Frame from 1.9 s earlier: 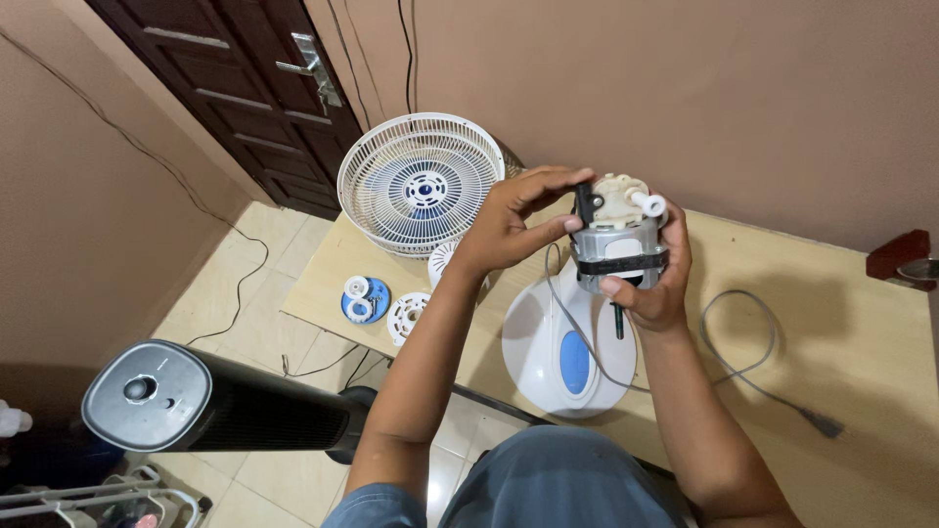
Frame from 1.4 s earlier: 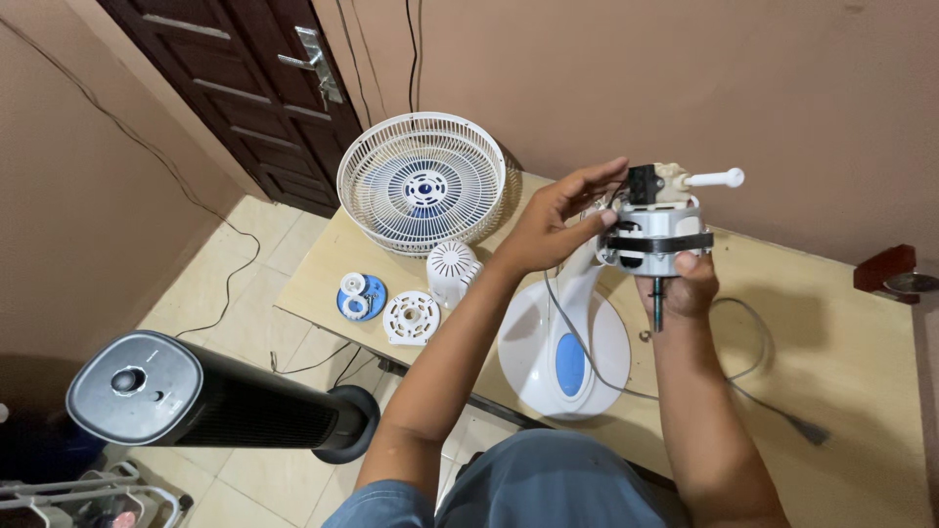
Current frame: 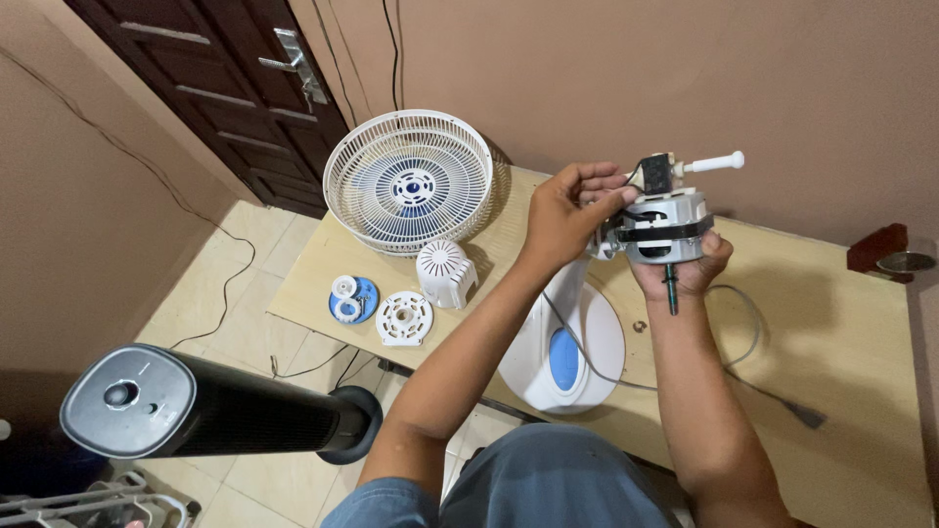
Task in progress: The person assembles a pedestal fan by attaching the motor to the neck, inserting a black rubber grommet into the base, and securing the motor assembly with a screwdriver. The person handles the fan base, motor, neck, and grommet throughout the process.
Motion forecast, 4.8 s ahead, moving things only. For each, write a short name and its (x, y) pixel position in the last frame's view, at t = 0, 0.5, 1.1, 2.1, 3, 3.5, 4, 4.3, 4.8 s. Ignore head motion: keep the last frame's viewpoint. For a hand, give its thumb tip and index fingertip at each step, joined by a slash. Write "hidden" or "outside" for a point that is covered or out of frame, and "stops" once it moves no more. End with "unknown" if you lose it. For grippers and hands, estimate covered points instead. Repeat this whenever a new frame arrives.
silver fan motor with white knob: (665, 223) (664, 229) (668, 221) (674, 198) (629, 201) (646, 209) (686, 227) (703, 239) (697, 241)
white and blue fan base with neck: (562, 342) (562, 342) (562, 342) (550, 340) stops
left hand: (625, 194)/(615, 172) (596, 167)/(599, 170) (565, 162)/(570, 173) (579, 224)/(581, 203) (587, 262)/(577, 192) (590, 264)/(588, 207) (595, 260)/(583, 200) (603, 266)/(590, 186) (596, 261)/(585, 197)
right hand: (708, 235)/(660, 182) (708, 241)/(666, 174) (716, 237)/(676, 175) (724, 209)/(685, 164) (661, 197)/(633, 191) (685, 214)/(649, 182) (739, 239)/(690, 181) (758, 253)/(707, 189) (754, 250)/(704, 193)

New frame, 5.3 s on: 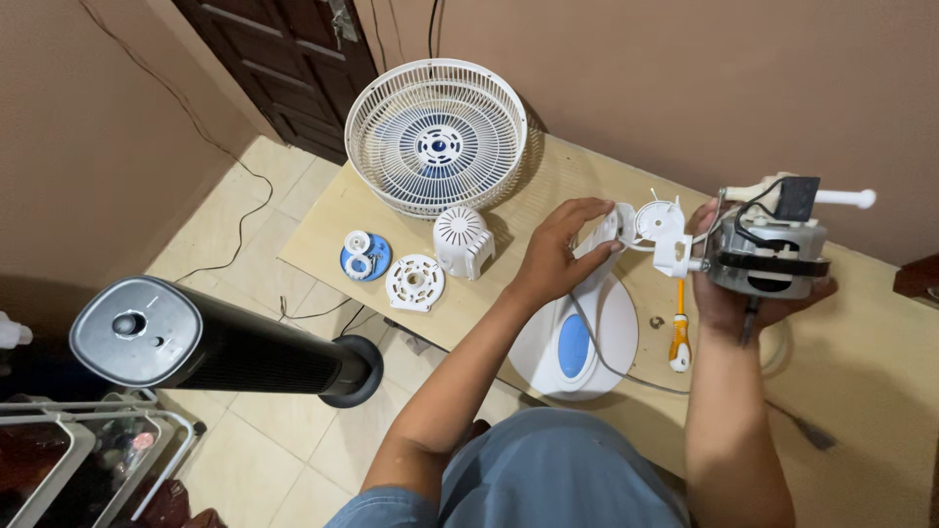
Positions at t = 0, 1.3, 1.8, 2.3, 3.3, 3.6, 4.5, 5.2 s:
silver fan motor with white knob: (767, 249) (755, 271) (753, 273) (766, 284) (758, 288) (759, 290) (760, 289) (797, 340)
white and blue fan base with neck: (574, 329) (603, 322) (594, 330) (578, 327) (580, 322) (586, 320) (593, 320) (602, 312)
left hand: (613, 250)/(609, 207) (603, 254)/(616, 240) (599, 272)/(613, 246) (594, 273)/(617, 244) (600, 278)/(613, 252) (600, 276)/(617, 231) (610, 284)/(616, 214) (609, 323)/(628, 257)
right hand: (831, 286)/(786, 198) (771, 265)/(714, 234) (764, 268)/(715, 229) (782, 293)/(728, 240) (766, 273)/(726, 240) (759, 267)/(734, 242) (758, 257)/(740, 230) (777, 290)/(769, 270)

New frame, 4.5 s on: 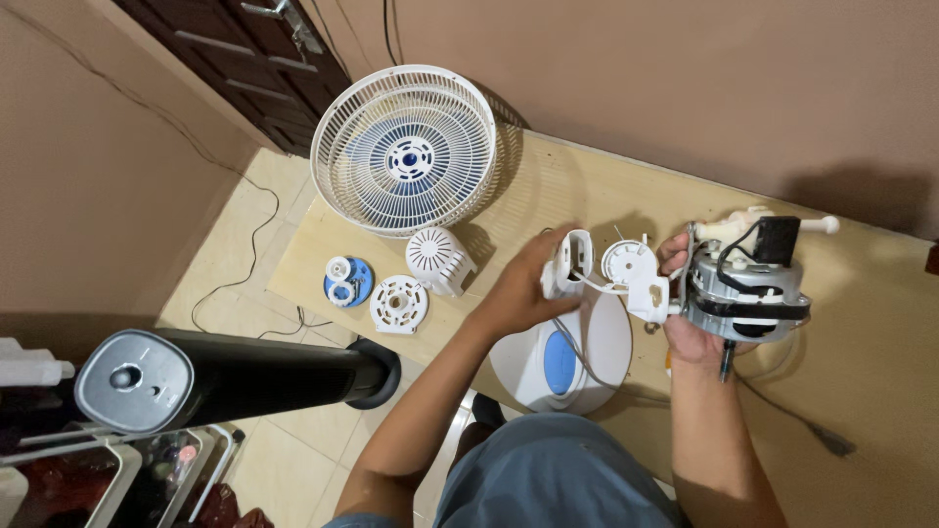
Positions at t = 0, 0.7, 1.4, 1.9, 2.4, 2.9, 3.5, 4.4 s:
silver fan motor with white knob: (744, 290) (777, 359) (750, 337) (736, 306) (716, 268) (690, 225) (649, 199) (650, 187)
white and blue fan base with neck: (562, 342) (567, 341) (565, 339) (563, 342) (558, 336) (545, 341) stops
left hand: (579, 300)/(575, 225) (575, 349)/(585, 279) (576, 314)/(584, 248) (588, 294)/(597, 229) (592, 285)/(596, 215) (593, 294)/(604, 209) (590, 278)/(602, 210) (591, 278)/(596, 216)
right hand: (741, 253)/(717, 225) (756, 299)/(742, 282) (820, 355)/(734, 275) (816, 339)/(741, 253) (791, 294)/(729, 244) (759, 220)/(708, 191) (696, 181)/(653, 162) (692, 150)/(641, 143)

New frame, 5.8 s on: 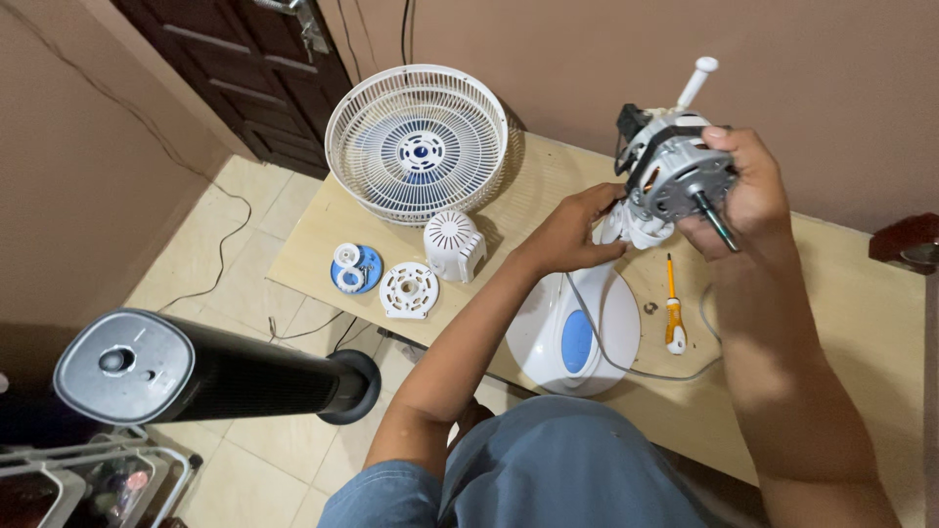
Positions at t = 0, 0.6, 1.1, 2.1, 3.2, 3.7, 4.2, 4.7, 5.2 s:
silver fan motor with white knob: (678, 166) (666, 163) (672, 162) (639, 158) (675, 164) (673, 170) (695, 162) (711, 160) (704, 160)
white and blue fan base with neck: (575, 323) (593, 322) (593, 322) (606, 312) (618, 311) (633, 310) stops
left hand: (623, 247)/(627, 197) (672, 213)/(618, 122) (701, 179)/(645, 127) (625, 154)/(639, 138) (665, 157)/(670, 151) (668, 171)/(664, 156) (707, 144)/(695, 147) (732, 132)/(714, 147) (666, 123)/(679, 151)
right hand: (718, 132)/(676, 124) (700, 134)/(666, 126) (725, 138)/(690, 139) (596, 211)/(637, 188) (623, 229)/(662, 197) (627, 233)/(678, 190) (629, 238)/(670, 200) (751, 182)/(761, 138) (730, 165)/(741, 116)

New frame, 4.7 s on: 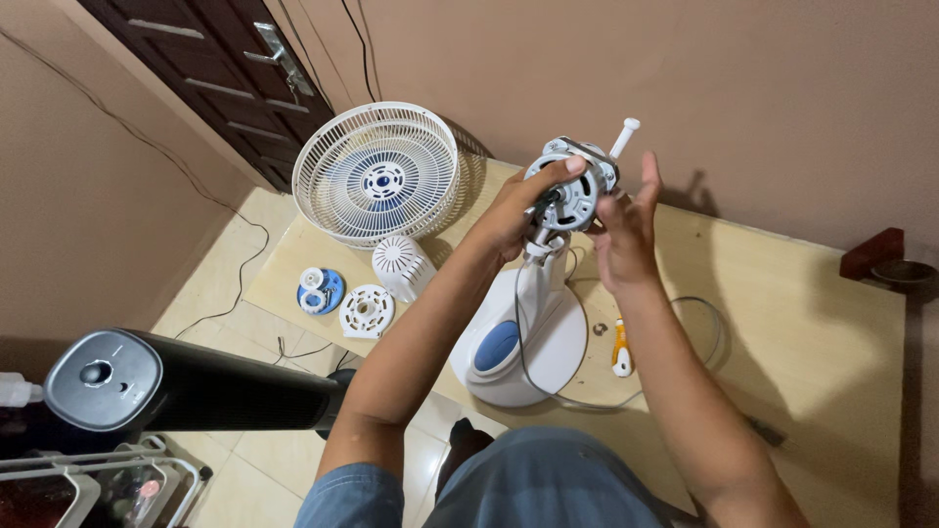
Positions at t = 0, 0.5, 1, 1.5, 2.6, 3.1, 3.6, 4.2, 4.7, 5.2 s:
silver fan motor with white knob: (569, 185) (578, 183) (594, 178) (588, 179) (590, 227) (576, 205) (539, 172) (539, 160) (530, 165) (545, 164)
white and blue fan base with neck: (518, 333) (518, 333) (515, 331) (509, 330) (522, 350) (487, 326) (492, 311) stops
left hand: (571, 160)/(582, 171) (531, 150)/(569, 174) (527, 253)/(558, 233) (539, 261)/(564, 231) (563, 291)/(567, 245) (547, 258)/(555, 215) (535, 232)/(551, 211) (537, 241)/(549, 212) (534, 236)/(543, 219) (535, 246)/(550, 208)
right hand: (604, 205)/(643, 159) (585, 189)/(613, 140) (606, 178)/(623, 140) (599, 177)/(622, 139) (600, 249)/(601, 152) (575, 238)/(606, 130) (537, 194)/(573, 104) (542, 172)/(563, 100) (531, 189)/(549, 103) (547, 175)/(567, 105)

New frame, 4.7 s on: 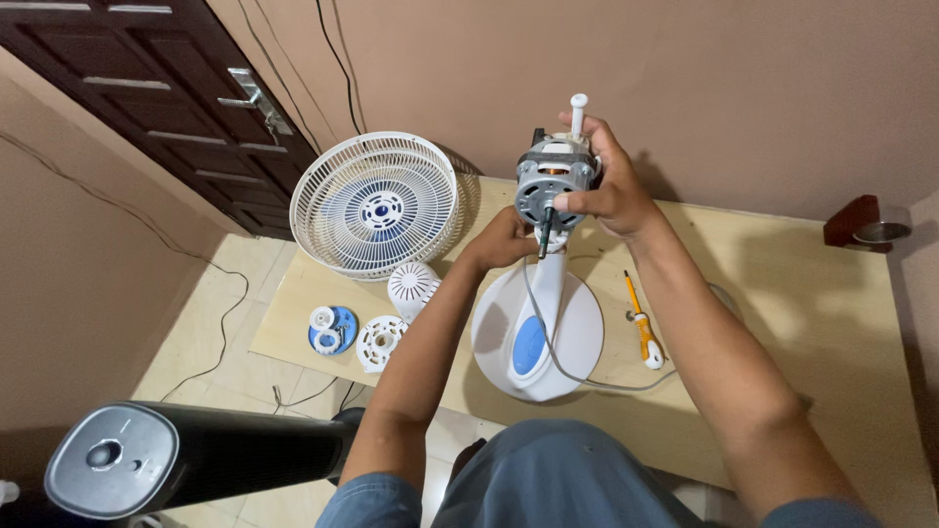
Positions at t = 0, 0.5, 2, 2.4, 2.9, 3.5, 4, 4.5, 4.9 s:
silver fan motor with white knob: (556, 179) (568, 176) (577, 183) (577, 187) (574, 190) (569, 192) (575, 189) (579, 190) (583, 187)
left hand: (553, 248)/(559, 231) (559, 257)/(568, 218) (562, 265)/(571, 226) (563, 267)/(572, 225) (563, 265)/(571, 216) (559, 264)/(566, 221) (562, 267)/(569, 223) stops
right hand: (563, 201)/(564, 119) (576, 186)/(580, 119) (585, 193)/(588, 128) (585, 199)/(586, 129) (583, 207)/(580, 130) (577, 212)/(575, 133) (584, 193)/(583, 137) (589, 187)/(583, 137) (596, 179)/(590, 139)

